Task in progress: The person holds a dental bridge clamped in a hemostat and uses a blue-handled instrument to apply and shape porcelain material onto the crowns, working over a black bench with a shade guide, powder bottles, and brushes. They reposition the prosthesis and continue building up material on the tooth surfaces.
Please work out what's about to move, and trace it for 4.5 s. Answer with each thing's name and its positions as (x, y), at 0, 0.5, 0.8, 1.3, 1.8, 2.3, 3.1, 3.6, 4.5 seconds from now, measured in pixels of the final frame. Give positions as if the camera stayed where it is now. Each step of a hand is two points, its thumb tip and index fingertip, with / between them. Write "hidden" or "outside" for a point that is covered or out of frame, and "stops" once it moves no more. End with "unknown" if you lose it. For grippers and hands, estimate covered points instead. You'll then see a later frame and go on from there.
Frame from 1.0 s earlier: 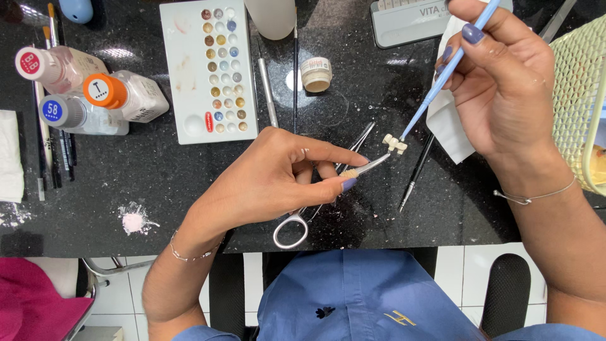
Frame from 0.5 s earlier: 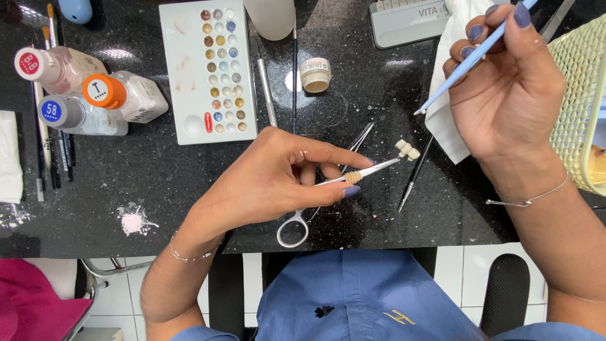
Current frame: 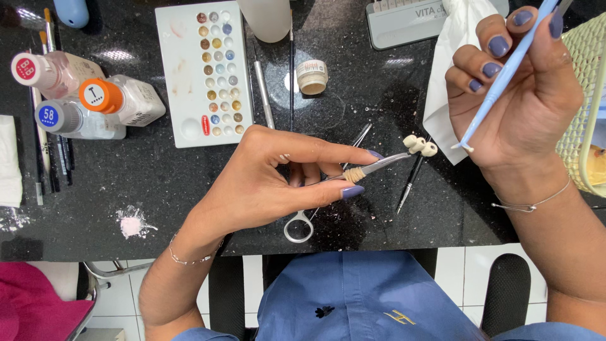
curved steel hemostat: (352, 175) (352, 178) (353, 178) (355, 192) (355, 193) (354, 203) stops
ivory dental bridge: (419, 146) (420, 147) (420, 150) (430, 189) (428, 190) (426, 220) (424, 218) (423, 221) (419, 215)
blue-handled dental instrument: (508, 72) (522, 81) (531, 86) (528, 105) (515, 108) (529, 112) (525, 125) (523, 127) (508, 120)
left hand: (345, 190)/(362, 157) (346, 192)/(363, 160) (347, 196)/(362, 161) (353, 209)/(373, 174) (353, 208)/(370, 176) (351, 216)/(371, 188) (348, 217)/(369, 191) stops
right hand: (539, 43)/(512, 68) (560, 46)/(526, 80) (568, 49)/(531, 90) (577, 64)/(535, 115) (571, 65)/(530, 114) (590, 64)/(544, 119) (585, 85)/(541, 124) (582, 88)/(537, 127) (563, 82)/(526, 125)

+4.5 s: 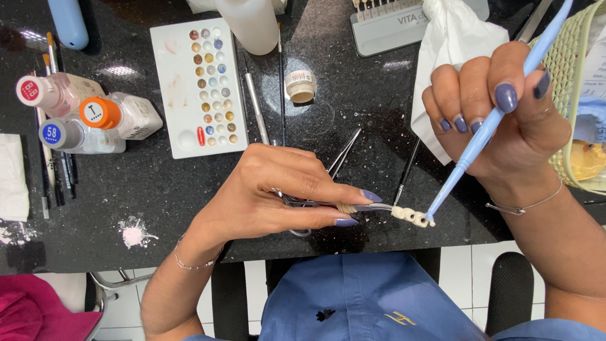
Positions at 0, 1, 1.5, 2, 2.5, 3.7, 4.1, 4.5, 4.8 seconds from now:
curved steel hemostat: (345, 207) (344, 207) (342, 207) (342, 207) (344, 183) (337, 185) stops
ivory dental bridge: (410, 216) (408, 215) (402, 214) (402, 214) (397, 151) (391, 146) (393, 146) stops
blue-handled dental instrument: (493, 119) (488, 119) (484, 121) (489, 122) (507, 93) (503, 97) stops
left hand: (340, 220)/(358, 194) (338, 219)/(359, 194) (336, 218)/(354, 194) (337, 218)/(356, 193) (342, 198)/(358, 171) (336, 197)/(350, 174) stops
right hand: (542, 81)/(510, 124) (539, 76)/(506, 119) (536, 76)/(503, 119) (534, 79)/(502, 120) (559, 74)/(525, 97) (554, 83)/(527, 100) (559, 79)/(528, 101) (557, 82)/(527, 101) (554, 82)/(526, 101)

